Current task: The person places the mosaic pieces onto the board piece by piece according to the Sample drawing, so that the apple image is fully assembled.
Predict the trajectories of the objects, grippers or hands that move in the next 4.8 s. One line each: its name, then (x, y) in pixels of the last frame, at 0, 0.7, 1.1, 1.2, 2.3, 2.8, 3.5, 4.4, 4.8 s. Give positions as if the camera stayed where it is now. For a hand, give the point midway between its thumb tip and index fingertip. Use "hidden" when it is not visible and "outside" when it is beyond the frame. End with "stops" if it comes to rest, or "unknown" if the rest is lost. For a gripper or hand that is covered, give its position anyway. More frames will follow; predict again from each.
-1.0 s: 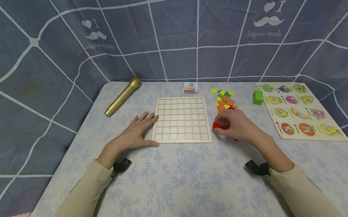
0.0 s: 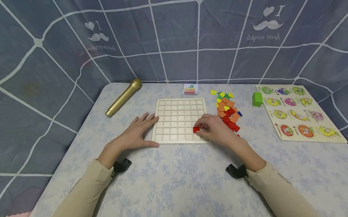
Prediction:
red square tile: hidden hidden (227, 118) (226, 118) (209, 123) (196, 133) (190, 137) stops
right hand: (194, 131) (212, 119) (224, 119) (224, 120) (206, 125) (194, 134) (187, 138) (191, 134) (212, 122)

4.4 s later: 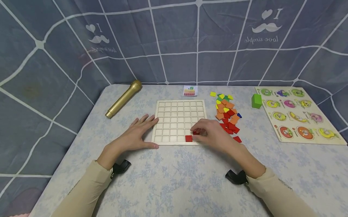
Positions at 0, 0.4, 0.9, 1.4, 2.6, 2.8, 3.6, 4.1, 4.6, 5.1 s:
red square tile: hidden hidden (231, 125) (231, 125) (190, 130) stops
right hand: (190, 135) (211, 123) (228, 127) (229, 128) (188, 131) (186, 131) (204, 125) (227, 113) stops

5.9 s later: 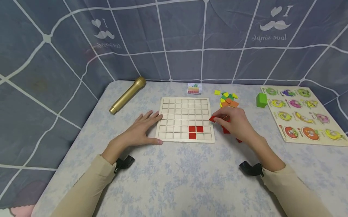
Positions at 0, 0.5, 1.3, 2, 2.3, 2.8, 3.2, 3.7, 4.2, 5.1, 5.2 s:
red square tile: (213, 119) (189, 126) (185, 128) stops
red square tile: hidden (231, 116) (231, 116) (231, 116) (231, 116) (231, 116) (231, 116) (218, 115) (193, 130) (184, 136) (185, 136)
right hand: (212, 119) (188, 126) (182, 127) (207, 118) (227, 112) (229, 117) (230, 117) (218, 114) (193, 129) (185, 136) (185, 136)

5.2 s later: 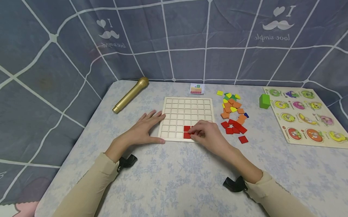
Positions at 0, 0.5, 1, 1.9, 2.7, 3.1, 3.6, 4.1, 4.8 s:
red quarter-circle tile: (232, 122) (232, 122) (232, 122) (232, 122) (215, 124) (205, 132) (202, 135) stops
right hand: (188, 135) (202, 124) (227, 115) (230, 123) (216, 124) (206, 131) (201, 134) (201, 135) (221, 122)

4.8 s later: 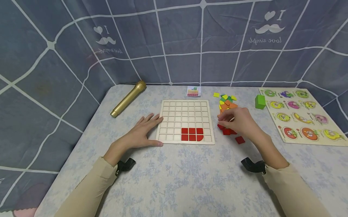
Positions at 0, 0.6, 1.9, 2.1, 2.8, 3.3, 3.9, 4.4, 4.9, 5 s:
red square tile: (221, 127) (220, 125) (183, 134) (180, 135) (177, 137) stops
right hand: (217, 124) (219, 127) (181, 135) (178, 137) (174, 139) (176, 136) (201, 130) (222, 130) (224, 134) (224, 133)

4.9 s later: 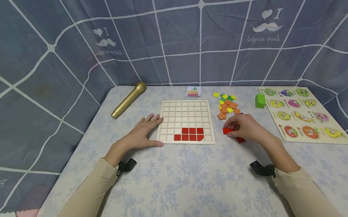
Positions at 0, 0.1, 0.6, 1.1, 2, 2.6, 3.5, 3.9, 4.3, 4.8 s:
red square tile: (226, 131) (226, 131) (218, 130) (203, 130) (178, 131) stops
right hand: (224, 133) (224, 132) (217, 132) (200, 132) (175, 132) (181, 131) (229, 132) (228, 134) stops

